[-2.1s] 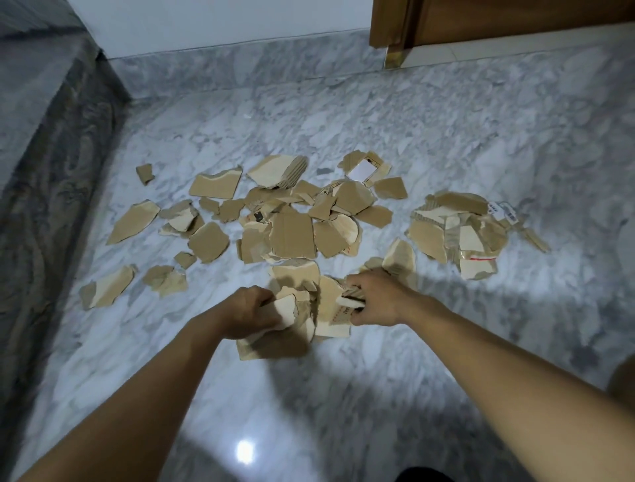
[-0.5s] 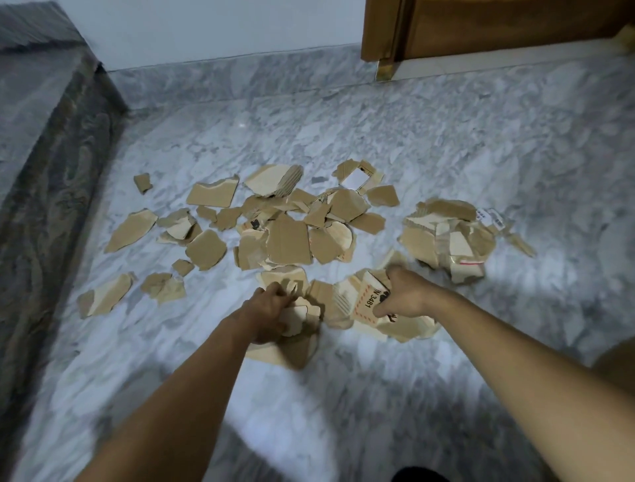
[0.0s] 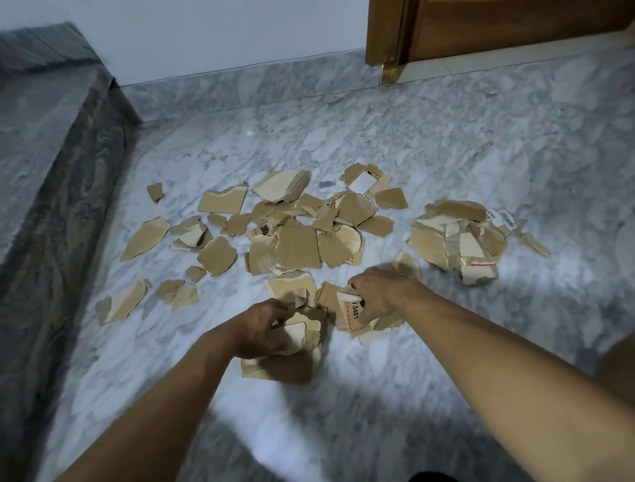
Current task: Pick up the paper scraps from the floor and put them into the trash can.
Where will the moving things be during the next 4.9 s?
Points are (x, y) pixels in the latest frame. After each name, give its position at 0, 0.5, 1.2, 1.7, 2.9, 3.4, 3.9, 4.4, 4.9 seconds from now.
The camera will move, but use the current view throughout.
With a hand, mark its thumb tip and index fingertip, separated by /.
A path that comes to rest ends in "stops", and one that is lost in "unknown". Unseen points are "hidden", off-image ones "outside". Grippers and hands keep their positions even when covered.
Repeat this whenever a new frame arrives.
bunch of brown and cream cardboard scraps: (290, 344) (299, 342) (301, 341) (285, 316) (313, 242) (516, 293) hidden hidden hidden
bunch of cardboard scraps with UN 3481 print: (361, 313) (367, 298) (405, 292) (409, 318) (344, 239) (556, 303) hidden hidden hidden
left hand: (287, 335)/(293, 314) (294, 339)/(300, 312) (296, 336)/(305, 311) (281, 307)/(277, 307) (313, 192)/(313, 212) (613, 257)/(552, 251) unknown
right hand: (362, 321)/(359, 301) (361, 304)/(355, 282) (399, 295)/(395, 266) (402, 327)/(404, 289) (332, 213)/(361, 202) outside unknown

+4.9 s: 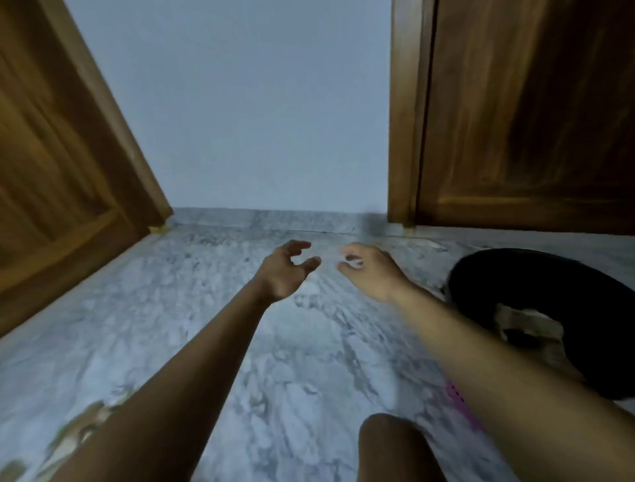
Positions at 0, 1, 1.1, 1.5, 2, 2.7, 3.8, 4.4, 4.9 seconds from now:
bunch of cardboard scraps with tape and barcode labels: outside outside outside outside outside outside outside (96, 458) (111, 460)
left hand: (321, 257)/(312, 244) outside outside outside outside outside outside outside outside
right hand: (335, 263)/(338, 253) outside outside outside outside outside outside/(67, 481) (67, 477)/(94, 423) (83, 472)/(99, 457)

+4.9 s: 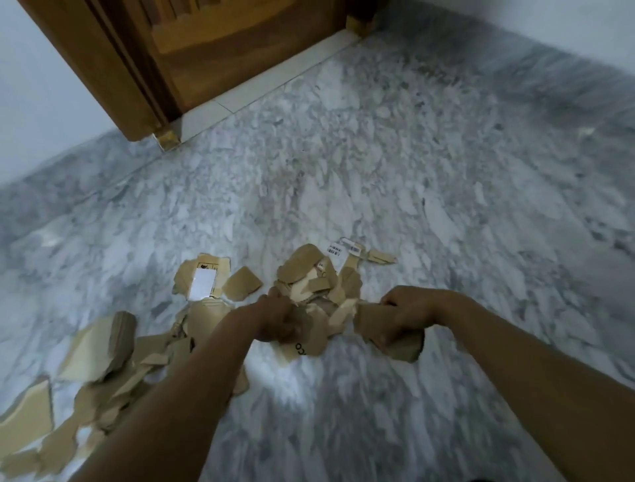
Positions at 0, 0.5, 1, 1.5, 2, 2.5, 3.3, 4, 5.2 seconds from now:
bunch of brown cardboard scraps with black lettering: (306, 330) (328, 337) (329, 343) (329, 345) (298, 309) (307, 292) (307, 293) (275, 311) (330, 263)
bunch of cardboard scraps with tape and barcode labels: (387, 330) (408, 330) (393, 336) (364, 306) (388, 352) (353, 333) (354, 340) (334, 283) (379, 257)
left hand: (296, 329)/(287, 305) (326, 344)/(323, 314) (322, 352)/(329, 314) (324, 347)/(331, 319) (293, 317)/(289, 311) (309, 300)/(302, 259) (311, 304)/(291, 275) (275, 322)/(273, 310) (340, 266)/(329, 270)
right hand: (381, 341)/(379, 323) (402, 338)/(412, 323) (387, 341)/(382, 333) (357, 321)/(360, 298) (382, 365)/(378, 336) (351, 343)/(351, 321) (349, 357)/(350, 322) (321, 271)/(337, 263) (366, 272)/(366, 268)

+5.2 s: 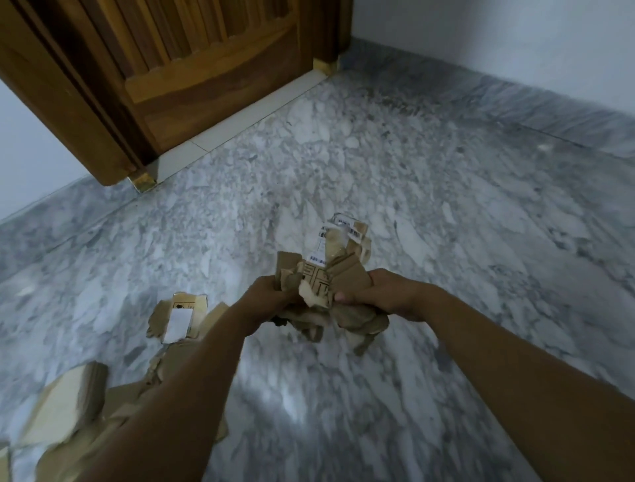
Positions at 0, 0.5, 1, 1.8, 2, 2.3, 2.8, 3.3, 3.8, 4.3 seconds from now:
bunch of brown cardboard scraps with black lettering: (303, 293) (352, 293) (298, 288) (312, 293) (387, 299) (574, 308) hidden hidden outside hidden
bunch of cardboard scraps with tape and barcode labels: (349, 283) (360, 287) (300, 286) (314, 290) (389, 297) (581, 306) hidden hidden outside hidden
left hand: (310, 296)/(303, 299) (354, 271)/(353, 290) (295, 290)/(283, 293) (308, 294)/(300, 295) (383, 298)/(371, 298) (554, 297)/(543, 293) unknown
right hand: (337, 300)/(338, 295) (344, 302)/(347, 285) (370, 280)/(381, 290) (380, 321)/(389, 309) (406, 321)/(416, 316) (581, 318)/(609, 291) unknown

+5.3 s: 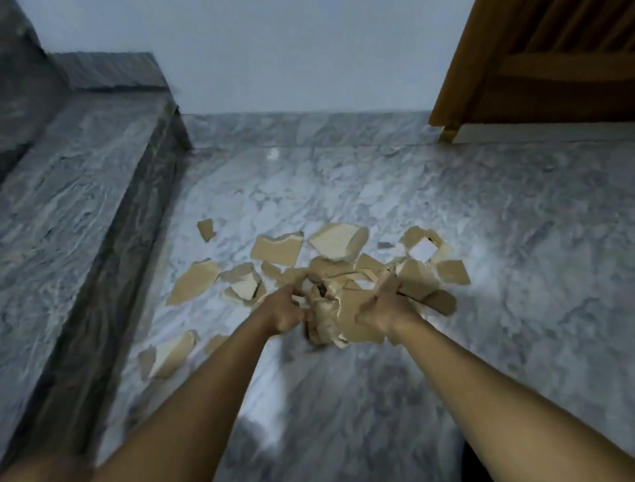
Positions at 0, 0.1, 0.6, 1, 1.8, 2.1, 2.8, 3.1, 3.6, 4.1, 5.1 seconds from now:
bunch of torn cardboard scraps: (319, 323) (322, 319) (322, 327) (299, 345) (226, 380) (195, 361) (187, 385) (241, 380) (244, 375) (202, 392) (243, 400)
bunch of cardboard scraps with large flat piece: (359, 316) (358, 314) (355, 312) (349, 302) (309, 371) (300, 355) (289, 346) (306, 315) (289, 331) (303, 342) (293, 381)
left hand: (313, 315)/(298, 296) (323, 322)/(305, 302) (327, 329)/(320, 329) (283, 347)/(275, 339) (225, 404)/(215, 390) (191, 376)/(177, 350) (183, 396)/(174, 396) (231, 386)/(227, 356) (232, 376)/(232, 355) (197, 404)/(189, 394) (229, 400)/(226, 386)
right hand: (350, 318)/(378, 298) (350, 319)/(383, 297) (351, 322)/(355, 306) (345, 312)/(343, 292) (293, 384)/(301, 351) (279, 375)/(284, 340) (276, 367)/(268, 326) (286, 327)/(297, 289) (275, 341)/(278, 304) (291, 362)/(293, 332) (291, 395)/(264, 371)

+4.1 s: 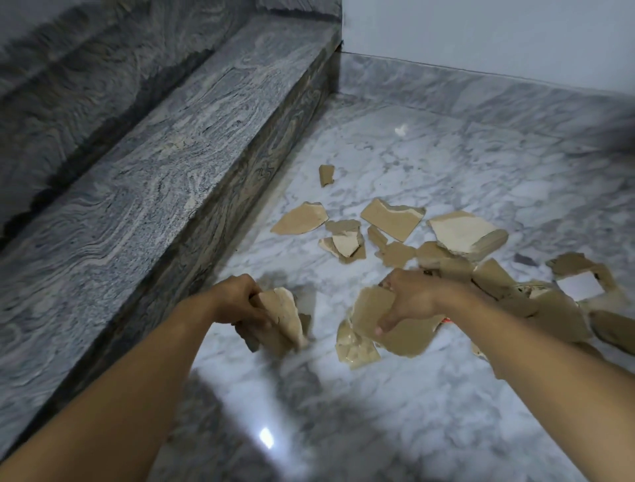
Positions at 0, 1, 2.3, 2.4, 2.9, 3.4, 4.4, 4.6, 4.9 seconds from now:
bunch of torn cardboard scraps: (279, 320) (310, 347) (449, 314) (447, 314) (515, 274) (561, 313) (531, 259) (527, 243) (485, 224)
bunch of cardboard scraps with large flat piece: (392, 321) (362, 355) (511, 359) (514, 361) (620, 370) outside (599, 338) (612, 331) (597, 274)
left hand: (270, 328)/(266, 317) (296, 340)/(298, 325) (439, 314)/(439, 287) (437, 314)/(434, 299) (510, 281)/(493, 272) (549, 311)/(565, 278) (533, 261)/(530, 251) (531, 235)/(526, 223) (489, 219)/(482, 198)
right hand: (375, 335)/(383, 306) (357, 368)/(337, 330) (502, 370)/(524, 328) (501, 372)/(531, 322) (610, 378)/(615, 346) outside/(626, 384) (588, 337)/(599, 307) (599, 332)/(619, 302) (588, 281)/(598, 265)

